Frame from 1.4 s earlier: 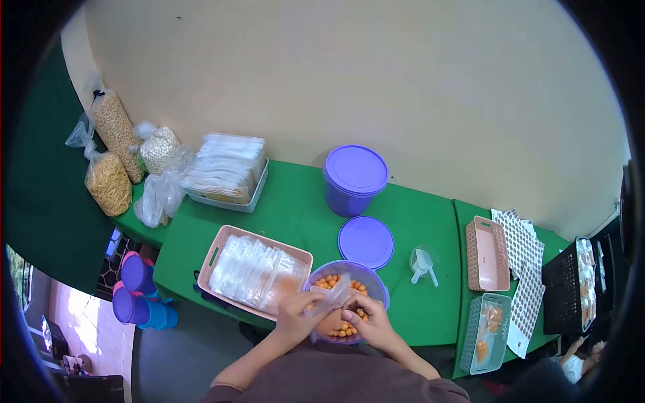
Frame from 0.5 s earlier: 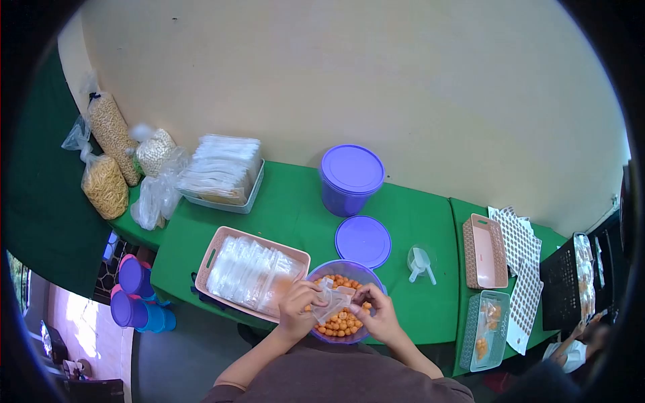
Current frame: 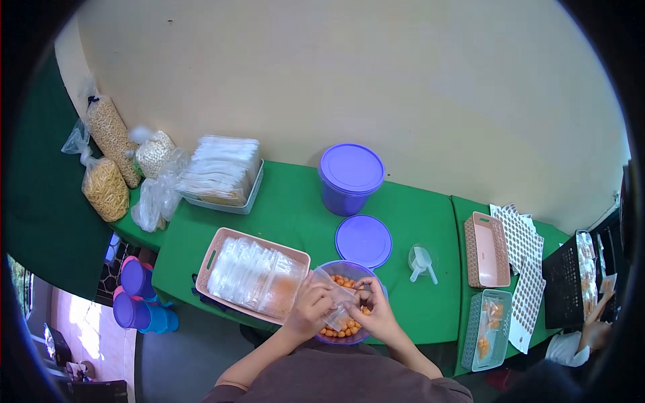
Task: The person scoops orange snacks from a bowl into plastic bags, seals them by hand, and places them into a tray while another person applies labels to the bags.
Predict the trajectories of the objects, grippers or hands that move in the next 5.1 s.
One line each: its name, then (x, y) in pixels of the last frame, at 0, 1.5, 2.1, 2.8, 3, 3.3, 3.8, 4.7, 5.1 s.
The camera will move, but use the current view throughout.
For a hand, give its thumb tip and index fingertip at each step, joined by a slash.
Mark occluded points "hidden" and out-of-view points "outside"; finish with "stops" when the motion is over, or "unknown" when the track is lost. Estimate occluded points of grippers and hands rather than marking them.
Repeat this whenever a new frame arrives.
clear zip plastic bag: (335, 298) (303, 313) (293, 313) (256, 302) (258, 305) (262, 302) (274, 303) (293, 298) (290, 300)
translucent plastic scoop: (340, 299) (340, 299) (340, 299) (320, 291) (317, 300) (334, 278) (325, 305) (334, 300) (351, 297)
left hand: (335, 310)/(330, 306) (305, 313)/(281, 292) (286, 300)/(263, 286) (281, 304)/(245, 279) (283, 308)/(254, 283) (285, 306)/(261, 281) (295, 308)/(277, 281) (305, 299)/(298, 275) (341, 307)/(348, 274)
right hand: (349, 308)/(357, 288) (327, 327)/(338, 282) (327, 303)/(316, 303) (331, 301)/(323, 289) (332, 304)/(325, 292) (354, 286)/(356, 278) (348, 309)/(344, 310) (365, 294)/(367, 296) (381, 295)/(381, 292)

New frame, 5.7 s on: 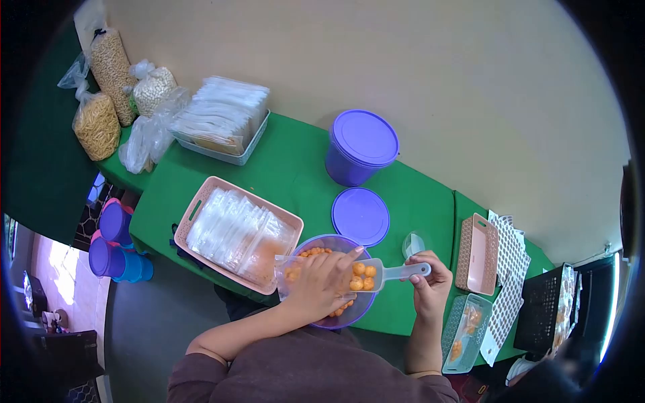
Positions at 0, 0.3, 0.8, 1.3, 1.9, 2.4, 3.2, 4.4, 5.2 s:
clear zip plastic bag: (297, 274) (309, 274) (323, 268) (330, 288) (325, 296) (340, 287) (487, 291) (494, 330) hidden
translucent plastic scoop: (375, 274) (393, 275) (341, 261) stops
clear zip plastic bag: hidden hidden hidden hidden hidden hidden (268, 248) (287, 283) (296, 271)
left hand: (351, 296)/(357, 252) (355, 293)/(360, 251) (311, 251)/(319, 235) (332, 264)/(335, 255) (325, 263)/(320, 233) (346, 294)/(348, 274) (260, 250)/(255, 238) (306, 281)/(290, 273) (334, 288)/(354, 267)
right hand: (409, 278)/(410, 259) (436, 280)/(436, 261) (371, 271)/(373, 256) (342, 270)/(342, 264) (354, 264)/(343, 267) (355, 274)/(352, 271) (503, 301)/(503, 297) (349, 290)/(357, 274) (340, 295)/(343, 289)

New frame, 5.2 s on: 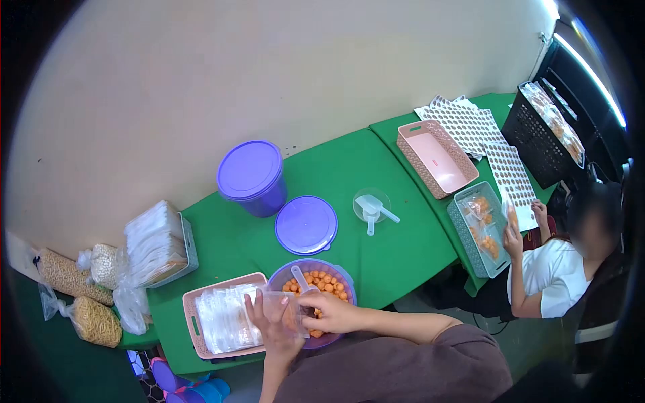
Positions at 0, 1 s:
clear zip plastic bag: (284, 313) (319, 311)
left hand: (298, 316)/(282, 299) (326, 323)/(314, 304)

